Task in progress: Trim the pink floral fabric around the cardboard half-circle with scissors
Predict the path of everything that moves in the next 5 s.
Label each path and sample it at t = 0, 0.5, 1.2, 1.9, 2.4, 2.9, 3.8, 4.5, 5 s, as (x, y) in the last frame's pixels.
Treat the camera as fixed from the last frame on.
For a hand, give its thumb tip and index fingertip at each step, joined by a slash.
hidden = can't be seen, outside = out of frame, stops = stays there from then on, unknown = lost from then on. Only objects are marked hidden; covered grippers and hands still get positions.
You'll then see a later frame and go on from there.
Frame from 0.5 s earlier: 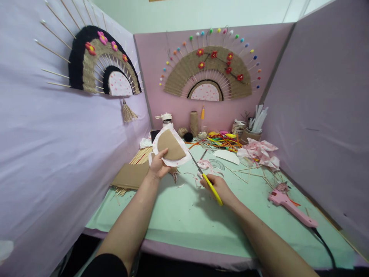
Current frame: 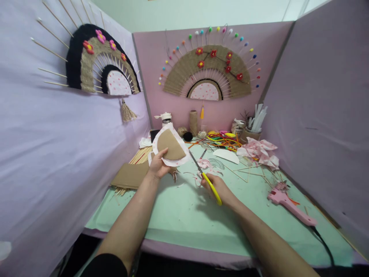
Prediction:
cardboard half-circle with pink fabric: (170, 145) (172, 147) (176, 149) stops
left hand: (169, 149)/(172, 143) (171, 150)/(175, 144) (174, 152)/(177, 146) stops

